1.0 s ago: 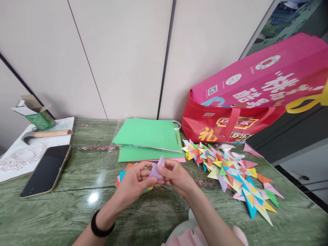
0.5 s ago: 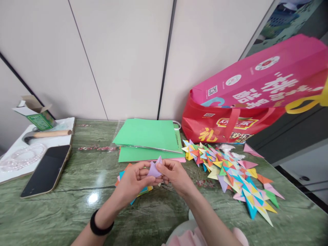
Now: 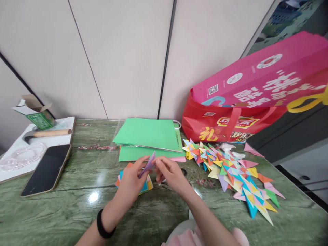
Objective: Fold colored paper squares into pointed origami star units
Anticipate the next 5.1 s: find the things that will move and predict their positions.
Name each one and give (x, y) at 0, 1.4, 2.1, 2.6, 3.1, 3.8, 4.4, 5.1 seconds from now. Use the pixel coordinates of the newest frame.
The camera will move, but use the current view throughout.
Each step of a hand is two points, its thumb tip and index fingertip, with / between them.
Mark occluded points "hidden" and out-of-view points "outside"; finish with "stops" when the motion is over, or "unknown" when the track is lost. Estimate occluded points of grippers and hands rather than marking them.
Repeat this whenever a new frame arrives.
purple origami paper: (149, 165) (145, 170) (147, 173) (154, 183) (149, 173) (150, 178) (149, 176) (150, 178)
left hand: (152, 171)/(151, 158) (149, 164)/(146, 158) (150, 166)/(150, 159) (155, 177)/(155, 161) (149, 170)/(149, 159) (152, 168)/(153, 164) (149, 168)/(149, 164) (154, 167)/(151, 165)
right hand: (157, 160)/(153, 165) (151, 173)/(150, 168) (154, 165)/(152, 168) (154, 178)/(155, 170) (151, 171)/(156, 167) (153, 168)/(156, 171) (152, 172)/(156, 170) (152, 172)/(157, 166)

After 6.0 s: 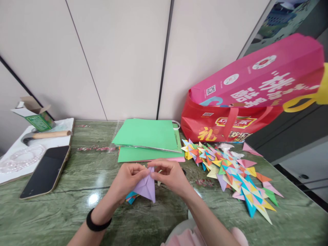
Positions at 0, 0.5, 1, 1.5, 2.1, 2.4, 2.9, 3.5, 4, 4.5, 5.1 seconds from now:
purple origami paper: (147, 185) (146, 177) (146, 175) (144, 172) (143, 175) (143, 176) (143, 175) (147, 172) (149, 175) stops
left hand: (152, 171)/(150, 179) (151, 169)/(148, 167) (149, 168)/(145, 166) (150, 167)/(144, 158) (145, 164)/(141, 163) (148, 166)/(144, 164) (150, 171)/(146, 164) (153, 165)/(156, 165) (151, 164)/(150, 161) (150, 163)/(148, 165) (150, 165)/(149, 164)
right hand: (151, 175)/(147, 166) (152, 171)/(149, 169) (152, 172)/(149, 170) (152, 171)/(150, 167) (152, 173)/(148, 166) (152, 175)/(147, 172) (154, 174)/(148, 172) (153, 168)/(154, 164) (154, 167)/(153, 163) (154, 166)/(154, 161) (155, 165)/(154, 164)

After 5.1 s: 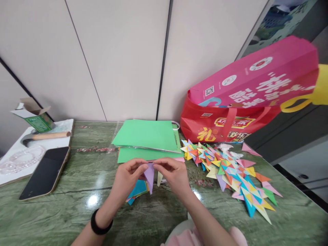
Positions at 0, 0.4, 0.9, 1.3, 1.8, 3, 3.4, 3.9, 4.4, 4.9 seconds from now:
purple origami paper: (149, 175) (148, 175) (148, 175) (151, 170) (153, 169) (155, 172) (155, 173) (153, 176) (152, 170) (148, 169)
left hand: (149, 165)/(149, 165) (147, 165)/(148, 164) (149, 166)/(149, 165) (148, 164)/(150, 164) (151, 169)/(151, 169) (149, 168)/(151, 166) (149, 167)/(152, 164) (150, 168)/(153, 168) (153, 172)/(153, 168) (149, 170)/(151, 168)

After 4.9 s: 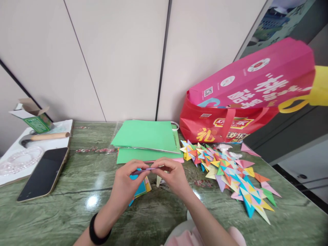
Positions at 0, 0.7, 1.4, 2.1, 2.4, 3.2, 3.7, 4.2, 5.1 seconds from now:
left hand: (149, 171)/(150, 169) (145, 169)/(150, 172) (154, 174)/(153, 172) (157, 176)/(156, 181) (159, 177)/(156, 182) (160, 175)/(155, 178) (150, 164)/(152, 171) (152, 168)/(155, 174) (145, 164)/(142, 161)
right hand: (152, 170)/(151, 169) (154, 166)/(153, 162) (153, 168)/(153, 162) (150, 176)/(150, 171) (150, 174)/(152, 174) (157, 160)/(153, 166) (150, 172)/(151, 163) (156, 164)/(153, 160) (152, 168)/(156, 166)

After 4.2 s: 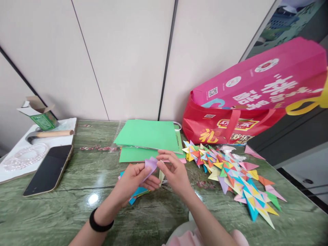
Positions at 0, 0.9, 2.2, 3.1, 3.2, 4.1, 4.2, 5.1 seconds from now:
left hand: (156, 167)/(157, 174) (149, 164)/(145, 161) (147, 165)/(146, 161) (146, 162)/(144, 156) (148, 164)/(145, 159) (150, 167)/(150, 159) (150, 167)/(149, 159) (151, 163)/(149, 165)
right hand: (159, 163)/(156, 160) (155, 167)/(159, 165) (157, 167)/(156, 167) (161, 163)/(159, 158) (160, 164)/(157, 158) (157, 167)/(157, 152) (157, 167)/(156, 154) (155, 168)/(159, 161)

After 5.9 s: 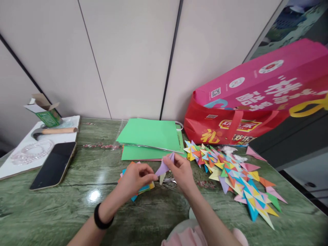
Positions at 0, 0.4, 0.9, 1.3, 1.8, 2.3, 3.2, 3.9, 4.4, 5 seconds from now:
purple origami paper: (165, 166) (170, 165) (171, 171) (171, 179) stops
blue paper square: (143, 187) (141, 181) (142, 180) (140, 175) (151, 161) (152, 161) (156, 160) (153, 164) stops
left hand: (157, 176)/(153, 181) (139, 196)/(143, 180) (138, 192)/(138, 183) (135, 184)/(135, 187) (151, 170)/(151, 173) (152, 166)/(150, 154) (154, 166)/(151, 149) (153, 162)/(150, 156) (151, 161)/(149, 156) (151, 160)/(148, 156)
right hand: (165, 158)/(165, 161) (168, 157)/(170, 157) (170, 162)/(171, 157) (168, 158)/(167, 154) (156, 176)/(154, 162) (158, 168)/(159, 169) (161, 162)/(166, 160) (160, 165)/(161, 155) stops

